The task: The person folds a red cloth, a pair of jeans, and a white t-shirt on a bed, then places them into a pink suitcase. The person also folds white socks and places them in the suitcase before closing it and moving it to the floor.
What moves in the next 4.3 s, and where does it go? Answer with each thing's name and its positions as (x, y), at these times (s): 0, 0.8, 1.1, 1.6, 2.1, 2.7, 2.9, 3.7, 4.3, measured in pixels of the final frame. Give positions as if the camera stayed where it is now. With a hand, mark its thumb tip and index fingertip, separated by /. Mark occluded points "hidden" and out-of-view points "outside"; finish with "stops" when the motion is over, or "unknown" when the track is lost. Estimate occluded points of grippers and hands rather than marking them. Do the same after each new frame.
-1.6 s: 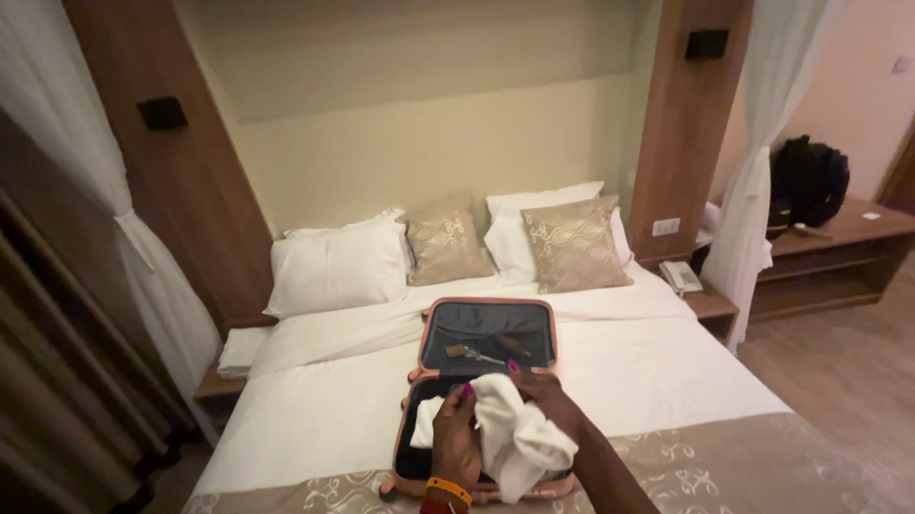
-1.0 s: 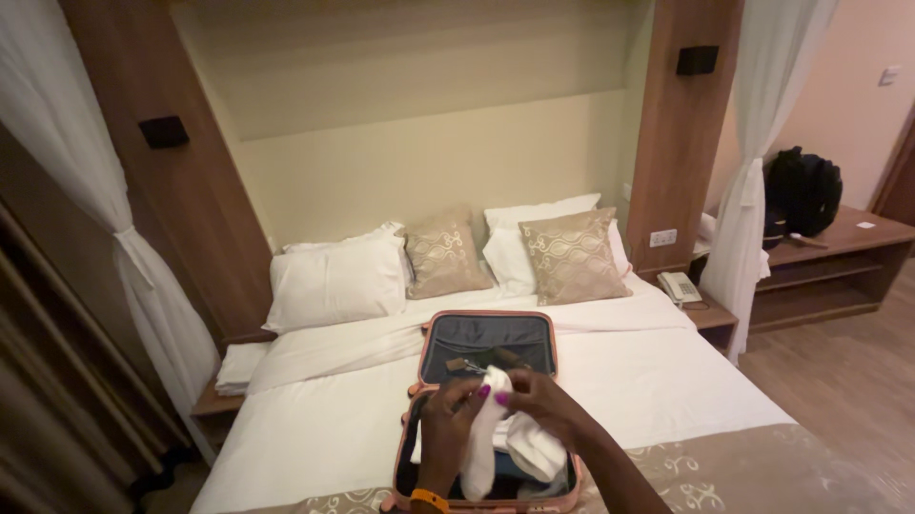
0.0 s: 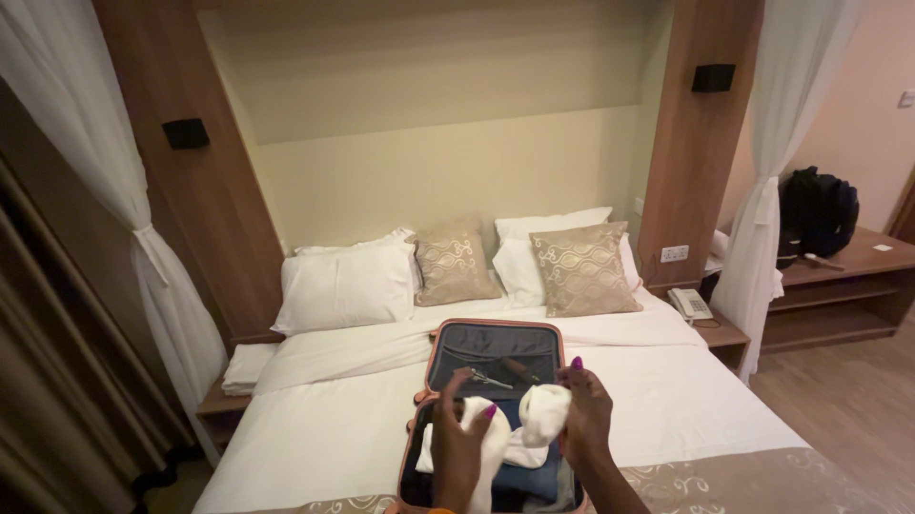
pair of white socks: (518, 425) (513, 429) (524, 427) (526, 421) (540, 424) (527, 405) (506, 423) (496, 416) (500, 394)
left hand: (488, 410)/(466, 385) (486, 401)/(483, 397) (497, 415)/(483, 414) (521, 395)/(521, 389) (533, 437)/(526, 426) (488, 399)/(470, 370) (487, 394)/(481, 371) (501, 386)/(479, 364) (473, 417)/(465, 408)
right hand: (574, 369)/(559, 375) (521, 392)/(517, 398) (529, 387)/(525, 379) (549, 373)/(550, 374) (557, 335)/(551, 342) (530, 367)/(522, 358) (500, 394)/(499, 382) (491, 381)/(491, 367) (533, 366)/(535, 358)

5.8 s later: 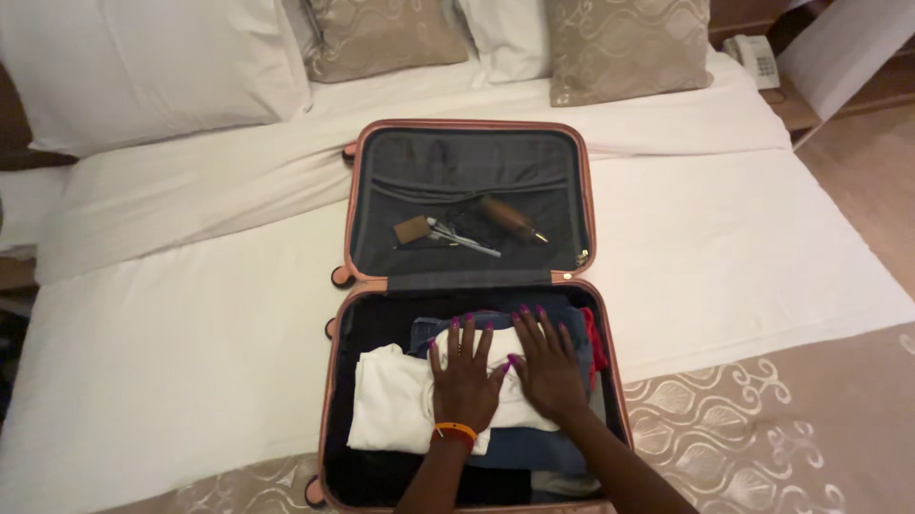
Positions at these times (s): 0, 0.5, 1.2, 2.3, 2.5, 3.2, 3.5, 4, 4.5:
pair of white socks: (497, 364) (510, 356) (514, 343) (509, 399) hidden hidden hidden hidden hidden
pink hard-shell suitcase: (472, 307) (472, 307) (482, 277) (479, 377) (481, 391) (499, 396) (481, 378) (467, 386) (471, 389)
left hand: (506, 364)/(487, 324) (508, 363)/(487, 323) (508, 353)/(485, 314) (431, 320)/(423, 305) (424, 420)/(422, 395) (512, 358)/(508, 340) (517, 274)/(517, 255) (505, 271)/(484, 289) (516, 267)/(498, 278)
right hand: (511, 355)/(518, 315) (599, 236)/(604, 230) (600, 199)/(604, 207) (592, 400)/(616, 384) (556, 371)/(566, 340) (510, 421)/(533, 372) (602, 372)/(646, 354) (618, 320)/(611, 302) (575, 278)/(557, 277)

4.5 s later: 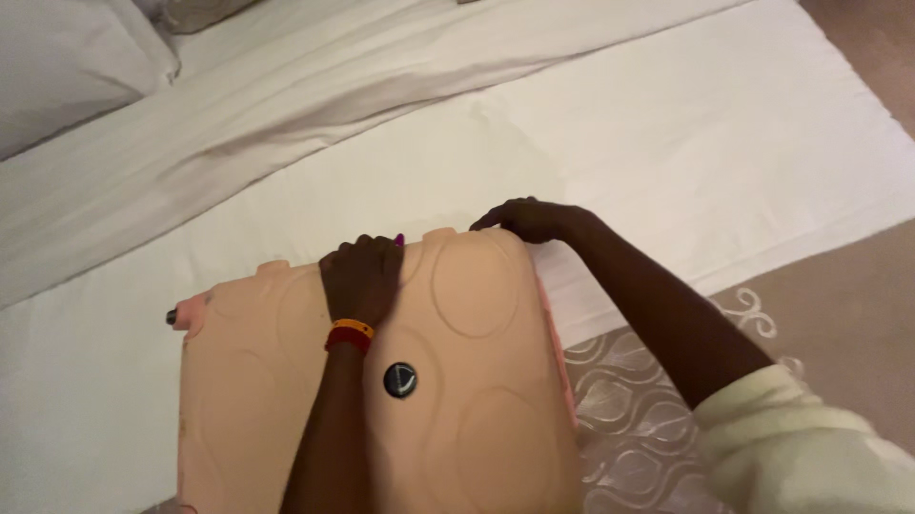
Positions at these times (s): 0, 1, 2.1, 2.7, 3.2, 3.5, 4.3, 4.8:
pink hard-shell suitcase: (379, 388) (377, 390) (376, 393) (401, 392) (428, 410) (409, 363) (375, 419) (423, 418)
left hand: (395, 242)/(385, 256) (412, 246)/(396, 250) (438, 316)/(403, 272) outside outside (402, 513)/outside outside outside
right hand: (493, 232)/(474, 234) (504, 230)/(503, 233) outside/(571, 499) outside outside outside outside outside

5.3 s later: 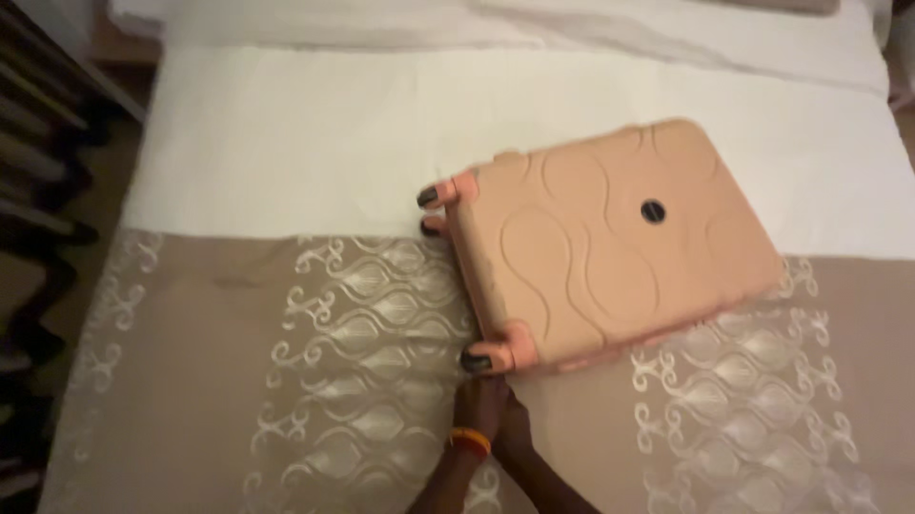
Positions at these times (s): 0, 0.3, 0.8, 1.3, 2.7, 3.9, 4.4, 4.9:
pink hard-shell suitcase: (612, 250) (602, 248) (618, 233) (600, 220) (768, 426) (843, 443) outside outside
left hand: (503, 378)/(496, 381) (482, 373)/(477, 362) (469, 237)/(465, 241) (456, 195)/(453, 167) (676, 292)/(667, 279) (827, 400)/(799, 343) outside outside
right hand: (479, 402)/(490, 389) (459, 388)/(469, 386) (475, 268)/(484, 262) (449, 230)/(451, 227) outside outside outside outside

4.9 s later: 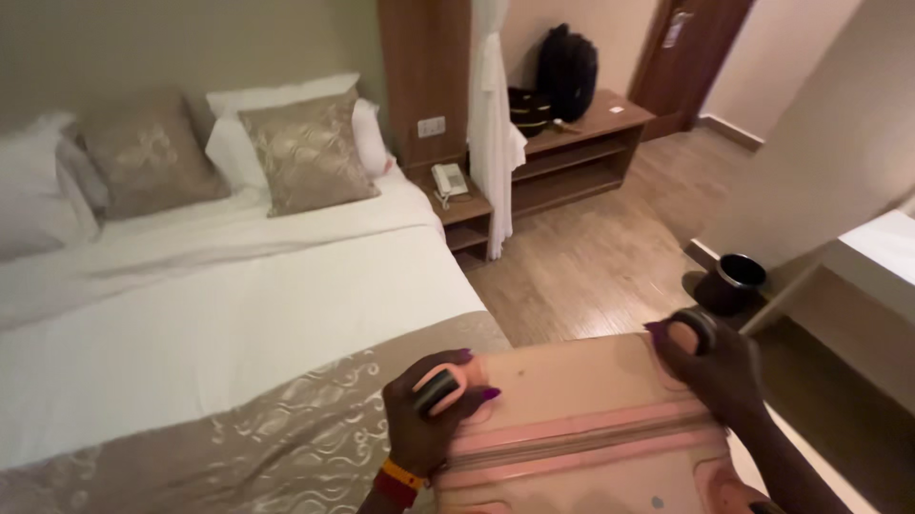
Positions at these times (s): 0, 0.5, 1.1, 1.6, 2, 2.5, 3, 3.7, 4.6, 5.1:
pink hard-shell suitcase: (579, 435) (635, 333) (652, 206) (653, 135) (636, 96) (630, 73) (598, 48) (577, 74) (589, 47) (587, 50)
left hand: (484, 398)/(461, 364) (586, 284)/(566, 270) (618, 168)/(612, 164) (626, 94)/(620, 94) (611, 59)/(603, 58) (604, 43)/(598, 44) (584, 17)/(578, 19) (557, 52)/(541, 56) (542, 43)/(539, 54) (498, 92)/(494, 99)
right hand: (656, 338)/(665, 330) (692, 248)/(702, 244) (699, 134)/(704, 138) (691, 75)/(694, 78) (664, 45)/(669, 47) (653, 27)/(657, 30) (617, 10)/(620, 13) (588, 29)/(588, 36) outside/(595, 0) (537, 49)/(535, 51)

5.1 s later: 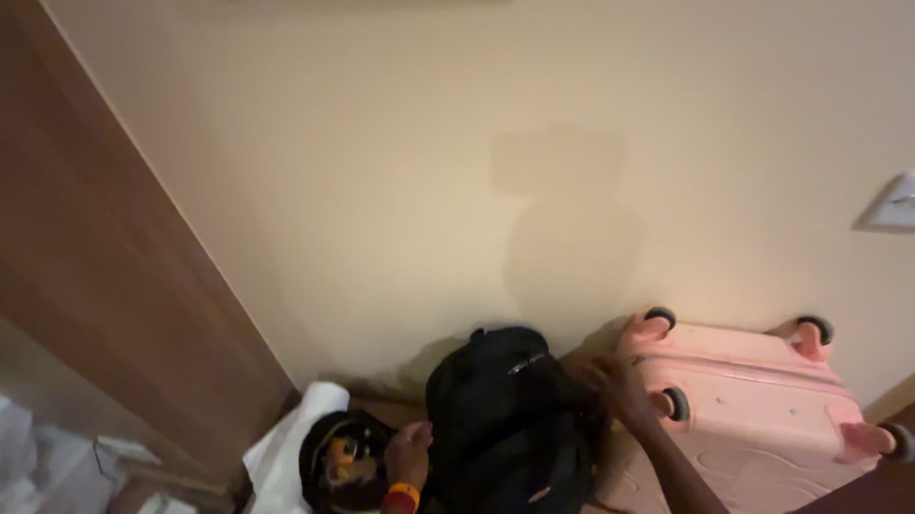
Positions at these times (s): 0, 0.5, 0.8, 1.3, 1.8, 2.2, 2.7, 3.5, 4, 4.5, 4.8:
black backpack: (508, 425) (492, 429) (530, 443) (524, 434) (531, 408) (534, 400) (521, 401) (513, 407) (501, 402) (501, 375) (501, 375)
left hand: (427, 419)/(424, 419) (432, 424)/(403, 416) (456, 422)/(450, 416) (472, 405)/(459, 387) (524, 449)/(515, 448) (522, 443)/(523, 432) (521, 436)/(522, 432) (441, 432)/(436, 433) (432, 463)/(431, 466) (337, 435)/(333, 434) (355, 440)/(342, 450)
right hand: (582, 360)/(583, 353) (466, 370)/(466, 359) (499, 367)/(502, 349) (565, 380)/(574, 360) (610, 458)/(608, 456) (608, 453)/(606, 468) (526, 446)/(527, 434) (527, 446)/(534, 435) (528, 448)/(534, 433) (450, 455)/(449, 441) (466, 469)/(467, 464)

